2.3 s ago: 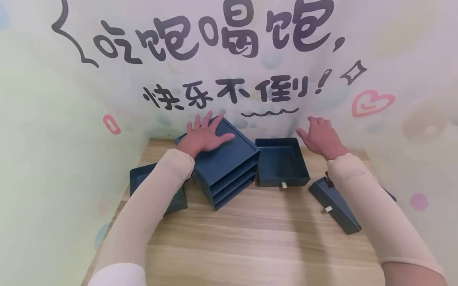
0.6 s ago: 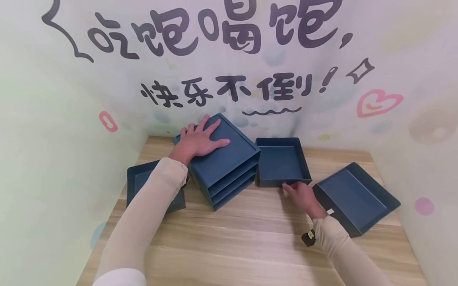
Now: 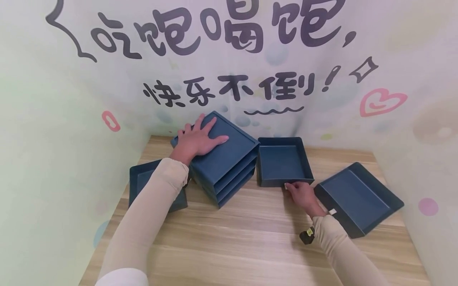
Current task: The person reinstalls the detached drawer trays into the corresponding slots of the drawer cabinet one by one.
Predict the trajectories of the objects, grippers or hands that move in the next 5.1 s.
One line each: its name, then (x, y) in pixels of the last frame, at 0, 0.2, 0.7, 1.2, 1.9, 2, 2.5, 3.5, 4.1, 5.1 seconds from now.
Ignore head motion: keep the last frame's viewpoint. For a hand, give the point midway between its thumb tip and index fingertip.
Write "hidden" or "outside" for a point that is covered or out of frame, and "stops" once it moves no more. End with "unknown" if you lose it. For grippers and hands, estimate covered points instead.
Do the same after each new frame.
blue drawer tray with white tab: (284, 163) (284, 164) (286, 165) (289, 165) (290, 167) (290, 167) (292, 167) (286, 178) (280, 180) (272, 182)
right hand: (286, 188) (289, 190) (292, 192) (297, 188) (301, 188) (302, 188) (306, 190) (311, 194) (307, 191) (300, 188)

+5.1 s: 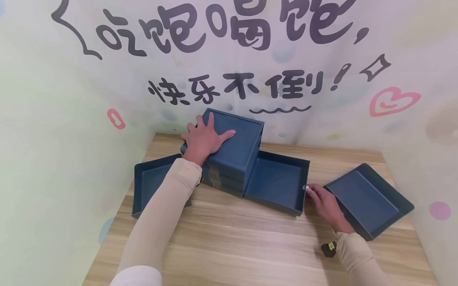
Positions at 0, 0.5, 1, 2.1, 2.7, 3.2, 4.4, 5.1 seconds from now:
blue drawer tray with white tab: (278, 182) (275, 181) (273, 179) (269, 179) (267, 178) (264, 178) (259, 176) (258, 176)
right hand: (305, 189) (301, 187) (299, 184) (290, 182) (284, 181) (279, 181) (268, 179) (266, 178)

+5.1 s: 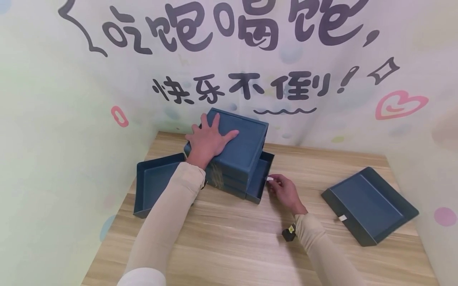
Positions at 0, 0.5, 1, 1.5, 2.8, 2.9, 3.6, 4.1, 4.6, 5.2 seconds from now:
blue drawer tray with white tab: (261, 177) (260, 177) (257, 176) (255, 176) stops
right hand: (269, 179) (265, 178) (262, 177) (259, 176) (255, 175) (255, 175) (268, 169) (286, 171) (307, 178) (333, 195)

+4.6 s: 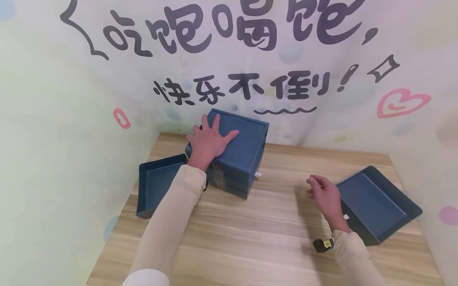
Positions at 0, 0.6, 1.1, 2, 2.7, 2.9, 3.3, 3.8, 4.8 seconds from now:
blue drawer tray with white tab: (372, 204) (372, 204) (372, 204) (372, 203) (370, 203) (367, 202) (358, 199) (353, 197) (355, 196)
right hand: (308, 177) (335, 194) (339, 209) (338, 217) (337, 216) (336, 216) (332, 216) (329, 215) (340, 214)

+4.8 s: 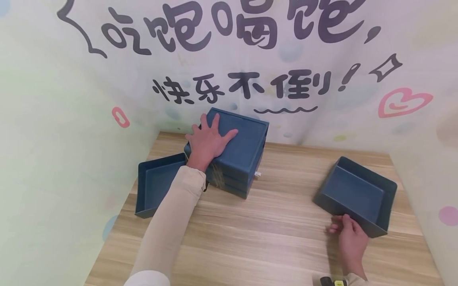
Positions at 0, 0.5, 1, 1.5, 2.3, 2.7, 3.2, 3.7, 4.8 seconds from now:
blue drawer tray with white tab: (356, 196) (362, 194) (364, 191) (361, 184) (342, 175) (334, 173) (319, 172) (305, 172) (293, 175)
right hand: (340, 215) (352, 217) (359, 216) (365, 216) (362, 207) (358, 202) (346, 196) (335, 193) (324, 192)

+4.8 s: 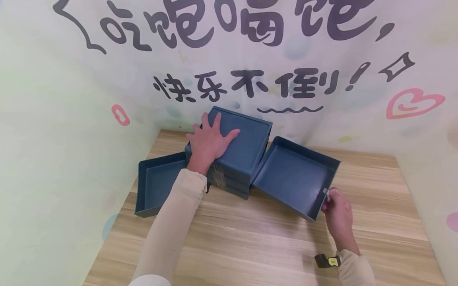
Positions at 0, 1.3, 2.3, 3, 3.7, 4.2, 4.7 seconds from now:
blue drawer tray with white tab: (296, 177) (292, 176) (288, 177) (285, 176) (281, 173) (279, 173) (276, 173)
right hand: (328, 195) (326, 191) (321, 191) (312, 187) (307, 182) (301, 180) (297, 178)

